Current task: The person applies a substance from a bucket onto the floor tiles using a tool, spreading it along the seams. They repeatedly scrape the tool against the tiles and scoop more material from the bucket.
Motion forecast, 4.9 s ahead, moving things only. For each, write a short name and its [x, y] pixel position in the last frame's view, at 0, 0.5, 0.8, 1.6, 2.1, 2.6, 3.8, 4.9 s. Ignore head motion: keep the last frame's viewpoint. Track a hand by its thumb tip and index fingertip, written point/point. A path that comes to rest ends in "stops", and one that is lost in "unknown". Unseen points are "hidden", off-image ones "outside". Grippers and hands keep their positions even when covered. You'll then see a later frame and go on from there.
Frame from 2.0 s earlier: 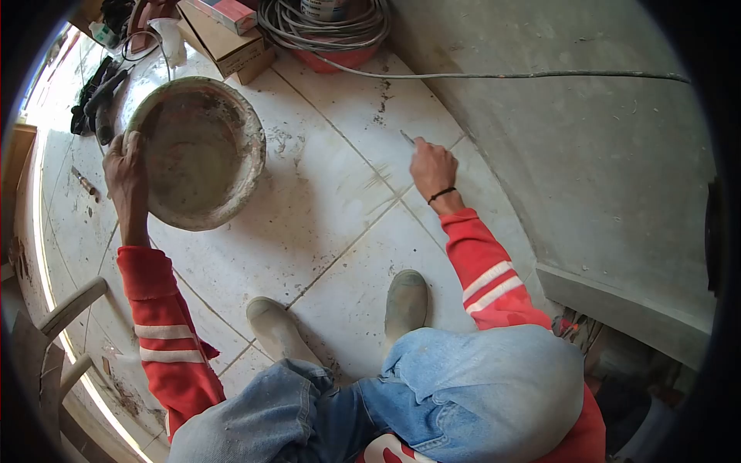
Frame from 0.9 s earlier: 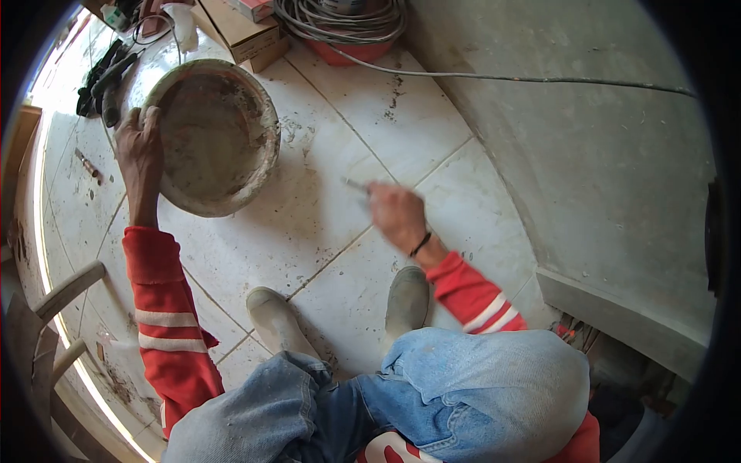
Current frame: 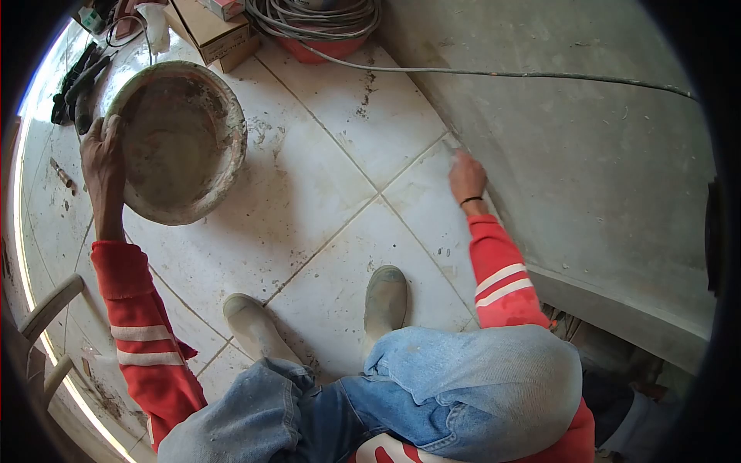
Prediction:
small flat metal trowel: [450, 149] [420, 143] [397, 181] [398, 170] [420, 152] [416, 188] [417, 148] [446, 170]
right hand: [456, 160]/[454, 155] [439, 152]/[428, 141] [416, 186]/[406, 183] [419, 177]/[409, 169] [443, 159]/[431, 150] [432, 190]/[421, 184] [440, 152]/[427, 144] [455, 185]/[452, 180]

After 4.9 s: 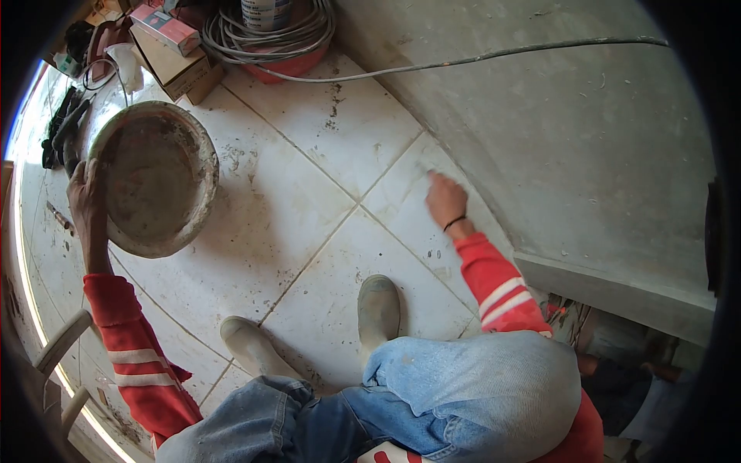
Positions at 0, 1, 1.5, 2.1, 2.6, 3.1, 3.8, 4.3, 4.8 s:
small flat metal trowel: [425, 170] [406, 167] [415, 153] [464, 186] [389, 137] [434, 145] [438, 149] [353, 147] [300, 161]
right hand: [435, 185]/[433, 180] [429, 168]/[414, 164] [434, 152]/[416, 151] [472, 196]/[473, 189] [401, 146]/[396, 137] [446, 160]/[443, 153] [443, 163]/[444, 157] [364, 157]/[365, 154] [318, 171]/[316, 169]

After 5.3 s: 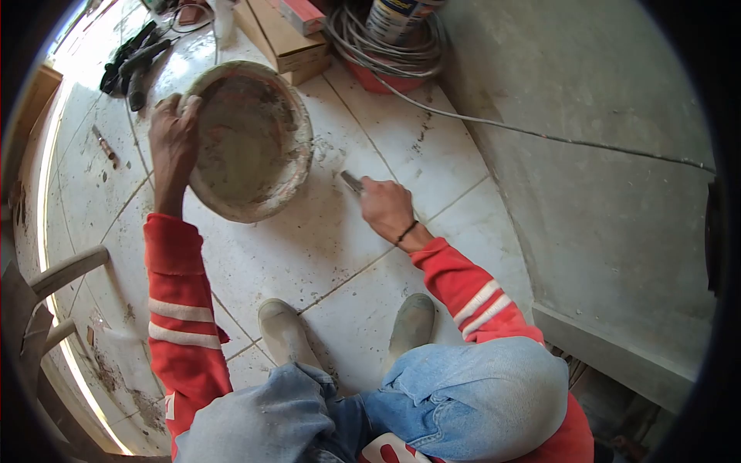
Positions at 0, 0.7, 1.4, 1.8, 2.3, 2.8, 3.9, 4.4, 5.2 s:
round mortar-stained bucket: [247, 141] [227, 159] [208, 156] [200, 170] [212, 162] [210, 163] [208, 164] [207, 163] [216, 160]
small flat metal trowel: [353, 183] [374, 157] [394, 132] [369, 138] [350, 150] [354, 159] [376, 106] [292, 147] [246, 161]
left hand: [196, 94]/[191, 95] [204, 105]/[197, 116] [140, 142]/[149, 151] [137, 149]/[138, 153] [163, 125]/[151, 129] [159, 124]/[151, 127] [157, 126]/[150, 128] [163, 124]/[159, 134] [186, 117]/[175, 126]
right hand: [369, 191]/[372, 191] [254, 123]/[261, 113] [389, 133]/[395, 134] [375, 150]/[376, 149] [364, 164]/[364, 158] [365, 170]/[367, 167] [382, 119]/[381, 119] [297, 138]/[305, 139] [252, 153]/[258, 153]

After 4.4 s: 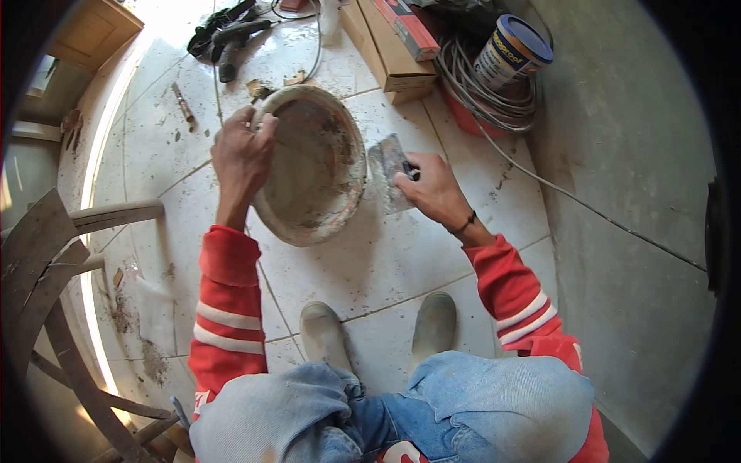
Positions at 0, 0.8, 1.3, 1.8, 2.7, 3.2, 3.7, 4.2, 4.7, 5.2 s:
round mortar-stained bucket: [307, 166] [319, 167] [325, 169] [311, 165] [311, 169] [308, 168] [305, 168] [306, 167] stops
small flat metal trowel: [393, 174] [339, 170] [355, 155] [415, 184] [462, 152] [450, 243] [432, 199] [478, 217] [425, 212] [437, 214]
left hand: [270, 115]/[261, 121] [298, 116]/[282, 119] [295, 116]/[280, 127] [267, 112]/[255, 117] [279, 115]/[269, 120] [269, 118]/[261, 118] [258, 120]/[239, 115] [263, 118]/[244, 111] [268, 116]/[252, 114] [267, 118]/[257, 121]
right hand: [401, 167]/[406, 169] [348, 165]/[351, 165] [365, 156]/[373, 157] [424, 200]/[427, 191] [477, 158]/[468, 152] [473, 246]/[460, 238] [457, 200]/[440, 193] [484, 235]/[485, 232] [433, 227]/[436, 222] [449, 228]/[447, 224]

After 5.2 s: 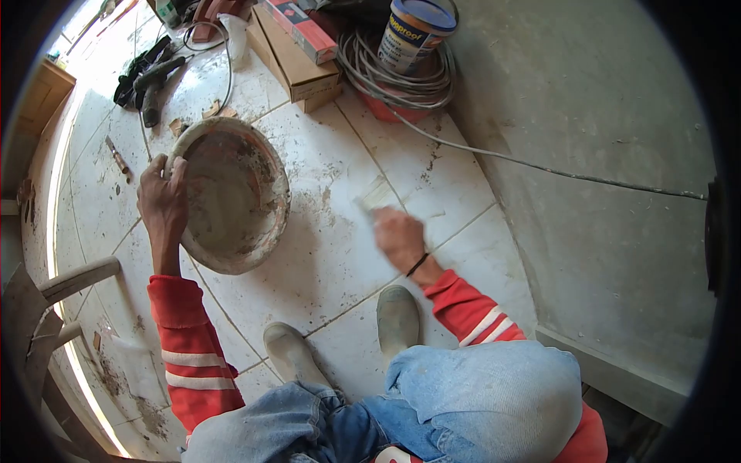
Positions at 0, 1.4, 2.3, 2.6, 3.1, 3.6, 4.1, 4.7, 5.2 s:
round mortar-stained bucket: [229, 194] [228, 196] [232, 213] [250, 200] [268, 204] [271, 200] [257, 192] [252, 194] [250, 195]
small flat metal trowel: [367, 210] [355, 230] [343, 252] [364, 234] [341, 216] [319, 200] [299, 185] [356, 186] [376, 157]
left hand: [178, 158]/[173, 162] [177, 158]/[172, 163] [195, 158]/[179, 166] [224, 136]/[204, 146] [273, 139]/[253, 144] [266, 134]/[248, 146] [229, 130]/[220, 133] [219, 136]/[208, 143] [219, 134]/[208, 140]
right hand: [382, 220]/[380, 218] [369, 239]/[367, 234] [353, 253]/[352, 256] [371, 230]/[371, 235] [279, 188]/[286, 187] [277, 179]/[282, 179] [305, 182]/[314, 189] [356, 199]/[362, 198] [391, 159]/[390, 160]

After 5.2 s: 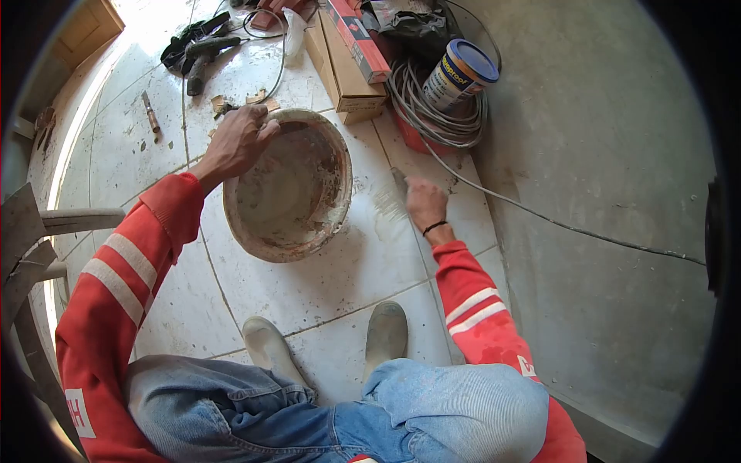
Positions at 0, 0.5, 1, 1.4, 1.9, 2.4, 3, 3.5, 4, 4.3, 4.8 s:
small flat metal trowel: [401, 181] [420, 189] [414, 194] [381, 228] [386, 242] [392, 247] [400, 213] [404, 247] [384, 246] [435, 229] [415, 199]
right hand: [414, 185]/[412, 186] [436, 192]/[430, 190] [428, 203]/[426, 201] [405, 233]/[391, 227] [392, 259]/[394, 246] [401, 263]/[398, 251] [419, 216]/[410, 213] [413, 248]/[413, 252] [389, 261]/[388, 251] [442, 241]/[442, 236] [424, 208]/[423, 204]

